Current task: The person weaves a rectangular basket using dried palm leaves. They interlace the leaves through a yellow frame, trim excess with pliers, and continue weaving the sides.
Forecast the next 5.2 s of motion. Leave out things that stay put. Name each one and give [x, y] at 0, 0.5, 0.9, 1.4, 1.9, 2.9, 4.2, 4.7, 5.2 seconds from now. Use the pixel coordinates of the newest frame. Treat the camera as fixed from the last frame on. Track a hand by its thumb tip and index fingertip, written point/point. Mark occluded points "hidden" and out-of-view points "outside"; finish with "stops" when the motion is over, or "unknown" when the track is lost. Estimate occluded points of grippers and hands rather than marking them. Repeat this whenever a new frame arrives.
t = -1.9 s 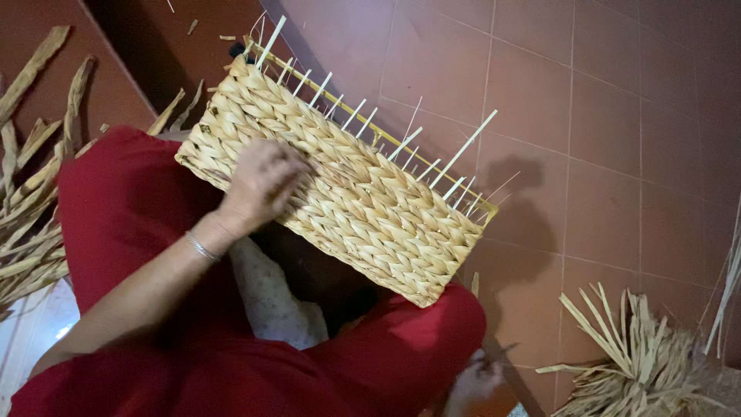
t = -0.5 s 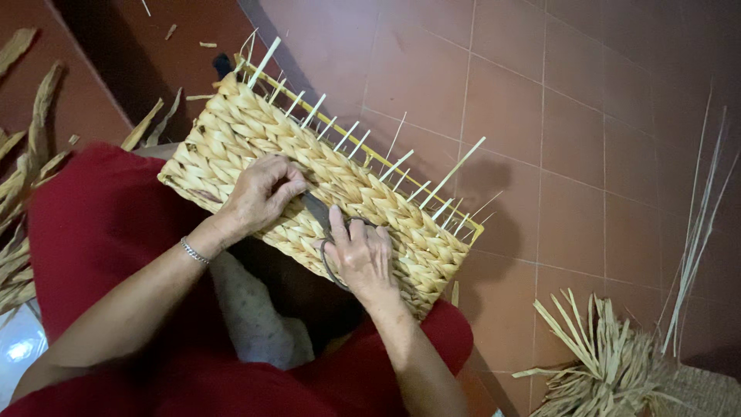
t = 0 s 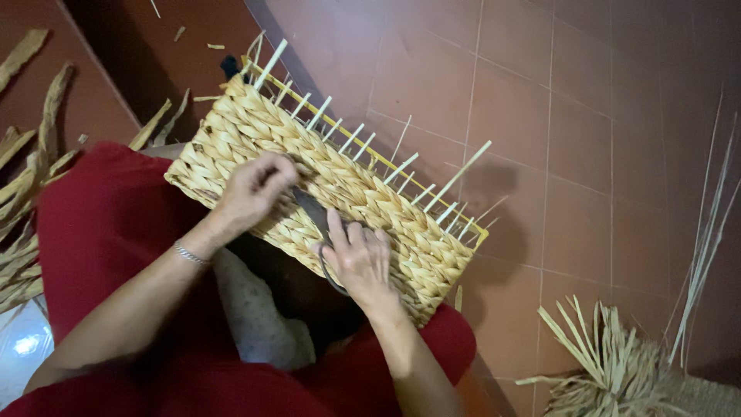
woven basket with yellow frame: [329, 197] [338, 205] [347, 202] [344, 199] [341, 201] [306, 186] [344, 210] [297, 223] [290, 213]
dark metal scissors: [326, 229] [443, 241] [442, 241] [440, 239] [436, 239] [460, 271] [211, 249] [140, 279] [352, 301]
left hand: [290, 177]/[290, 183] [71, 82]/[108, 104] [201, 130]/[205, 129] [251, 128]/[249, 129] [241, 125]/[243, 128] [201, 116]/[194, 115] [234, 131]/[271, 141] [181, 158]/[210, 157] [176, 182]/[187, 172]
right hand: [317, 249]/[333, 214] [424, 239]/[446, 219] [426, 241]/[449, 219] [423, 243]/[446, 222] [419, 243]/[444, 222] [457, 255]/[458, 253] [228, 255]/[232, 226] [139, 311]/[152, 262] [315, 310]/[348, 261]

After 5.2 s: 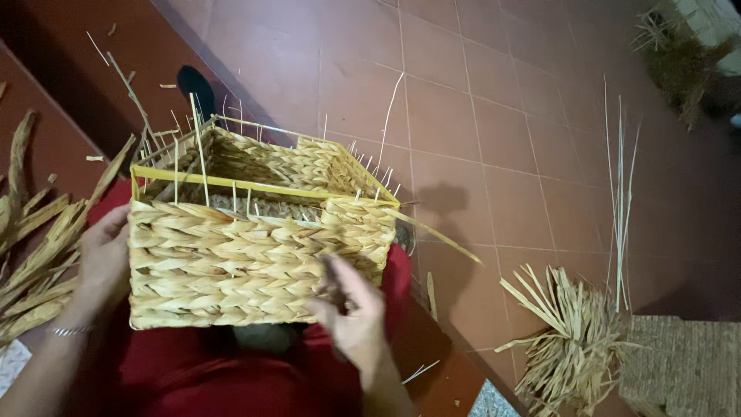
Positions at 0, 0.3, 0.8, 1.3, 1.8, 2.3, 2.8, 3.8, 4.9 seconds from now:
woven basket with yellow frame: [261, 232] [251, 234] [242, 240] [243, 238] [243, 239] [243, 239] [246, 236] [250, 238] [338, 222]
dark metal scissors: [335, 290] [406, 239] [397, 230] [399, 227] [399, 227] [396, 225] [404, 222] [387, 229] [387, 232]
left hand: [142, 217]/[151, 207] [130, 216]/[136, 210] [125, 220]/[130, 215] [128, 220]/[134, 214] [130, 219]/[134, 211] [128, 217]/[131, 208] [129, 216]/[135, 210] [136, 219]/[142, 213] [103, 202]/[73, 189]
right hand: [302, 304]/[325, 255] [386, 255]/[414, 212] [374, 241]/[392, 204] [374, 242]/[391, 198] [372, 242]/[390, 197] [373, 239]/[390, 205] [380, 242]/[402, 186] [362, 240]/[388, 213] [376, 249]/[391, 207]

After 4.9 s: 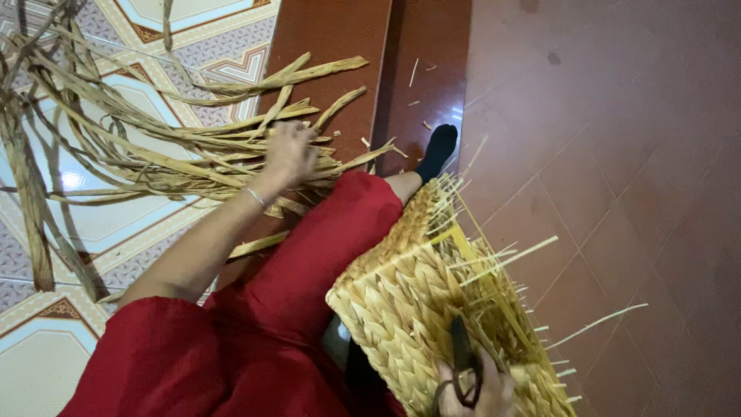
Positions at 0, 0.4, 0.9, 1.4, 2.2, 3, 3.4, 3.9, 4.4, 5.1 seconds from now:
woven basket with yellow frame: [440, 319] [450, 324] [456, 321] [449, 316] [465, 335] stops
dark metal scissors: [463, 365] [485, 379] [489, 377] [476, 373] [430, 337] [441, 369] [461, 380] [395, 314] [339, 263] [251, 245]
dried palm leaf strip: hidden hidden hidden [257, 173] [382, 314] [390, 281] [383, 177] [403, 239] [293, 220] [255, 100]
thin leaf offcut: hidden hidden hidden hidden hidden hidden hidden [486, 195] [389, 168] [303, 161]
left hand: [320, 150]/[315, 128] [284, 131]/[286, 130] [254, 140]/[260, 127] [307, 158]/[313, 153] [324, 313]/[334, 315] [346, 231]/[361, 217] [363, 215]/[376, 184] [356, 248]/[368, 217] [293, 220]/[293, 192] [221, 68]/[231, 53]
right hand: [442, 366]/[485, 350] [455, 378]/[498, 364] [461, 372]/[505, 360] [450, 374]/[490, 357] [404, 328]/[425, 303] [422, 344]/[448, 338] [473, 351]/[455, 326] [377, 302]/[386, 275] [325, 256]/[326, 253] [256, 264]/[251, 249]

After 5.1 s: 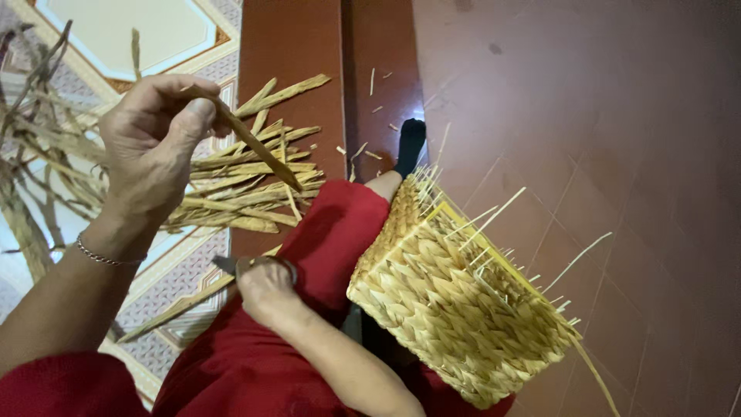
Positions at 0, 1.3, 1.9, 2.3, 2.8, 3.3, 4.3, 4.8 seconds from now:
dark metal scissors: [249, 269] hidden [272, 263] stops
dried palm leaf strip: [237, 127] [418, 236] [421, 238] [421, 246] [409, 273] [406, 272] [422, 260] [524, 329]
left hand: [203, 105]/[210, 91] [396, 251]/[409, 247] [400, 260]/[406, 258] [402, 265]/[405, 263] [401, 256]/[400, 262] [399, 262]/[403, 260] [381, 230]/[383, 238] [319, 166]/[321, 169]
right hand: [257, 285]/[249, 272] [408, 264]/[407, 263] [428, 274]/[438, 271] [429, 275]/[432, 275] [424, 272]/[421, 269] [421, 274]/[420, 272] [455, 279]/[451, 275] [539, 350]/[543, 346]

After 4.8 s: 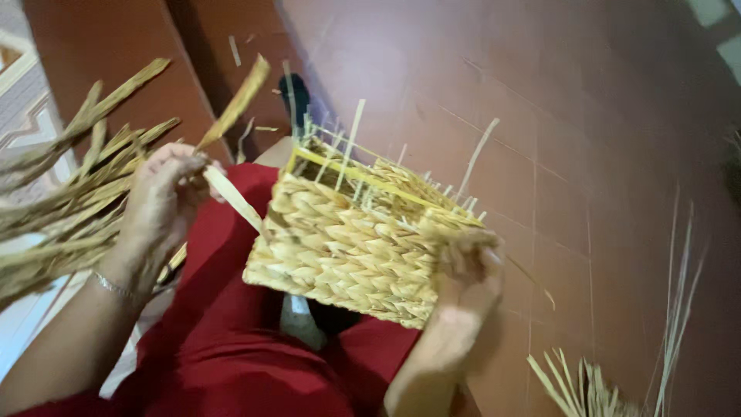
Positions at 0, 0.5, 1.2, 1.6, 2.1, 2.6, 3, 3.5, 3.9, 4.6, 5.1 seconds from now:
woven basket with yellow frame: [361, 235] [361, 235] [361, 235] [361, 235] [344, 228] [349, 237] [353, 247] [348, 248] [355, 247] [358, 250] [355, 254]
dried palm leaf strip: [463, 237] [434, 202] [349, 243] [350, 274] [415, 248] [430, 236] [441, 246] [430, 254] [430, 256] [416, 244] [419, 250]
split palm leaf piece: [214, 168] [169, 189] [167, 195] [167, 195] [167, 195] hidden hidden hidden hidden hidden hidden
left hand: [195, 159]/[199, 162] [173, 182]/[177, 187] [314, 237]/[332, 217] [330, 264]/[344, 260] [263, 173]/[251, 139] [265, 196]/[247, 170] [270, 171]/[258, 153] [405, 239]/[402, 221] [402, 232]/[393, 224] [400, 233]/[397, 233] [402, 211]/[396, 227]
right hand: [482, 251]/[483, 246] [457, 237]/[448, 238] [400, 270]/[396, 268] [359, 285]/[362, 268] [420, 262]/[421, 256] [439, 248]/[441, 250] [446, 260]/[453, 256] [438, 265]/[442, 250] [437, 270]/[441, 252] [411, 254]/[419, 236] [407, 258]/[414, 240]

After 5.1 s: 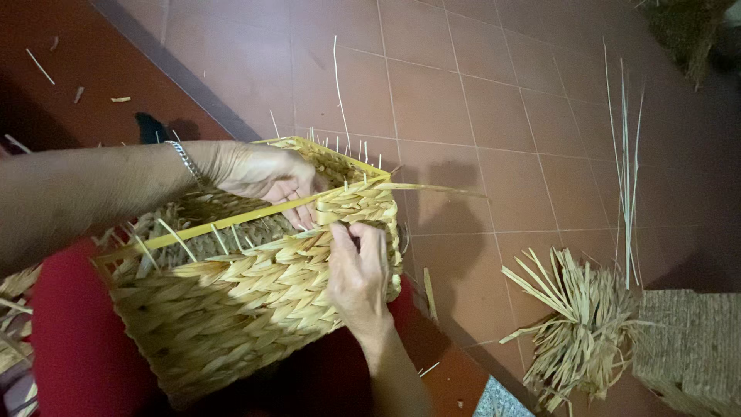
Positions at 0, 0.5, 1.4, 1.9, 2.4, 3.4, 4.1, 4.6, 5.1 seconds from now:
woven basket with yellow frame: [255, 276] [256, 267] [252, 262] [258, 259] [257, 258] [257, 255] [252, 257] stops
dried palm leaf strip: [345, 228] [346, 227] [355, 230] [359, 231] [360, 236] [359, 241] [356, 253] stops
left hand: [312, 193]/[317, 209] [326, 210]/[337, 216] [313, 214]/[314, 224] [318, 228]/[319, 232] [319, 229]/[318, 234] [321, 230]/[320, 238] [312, 251]/[318, 254] [312, 239]/[319, 251] [310, 253]/[318, 254]
right hand: [336, 241]/[335, 221] [344, 228]/[347, 222] [360, 239]/[359, 222] [350, 252]/[331, 228] [346, 256]/[328, 235] [348, 265]/[332, 233] [338, 274]/[322, 249] [339, 271]/[321, 246] [347, 279]/[328, 249]

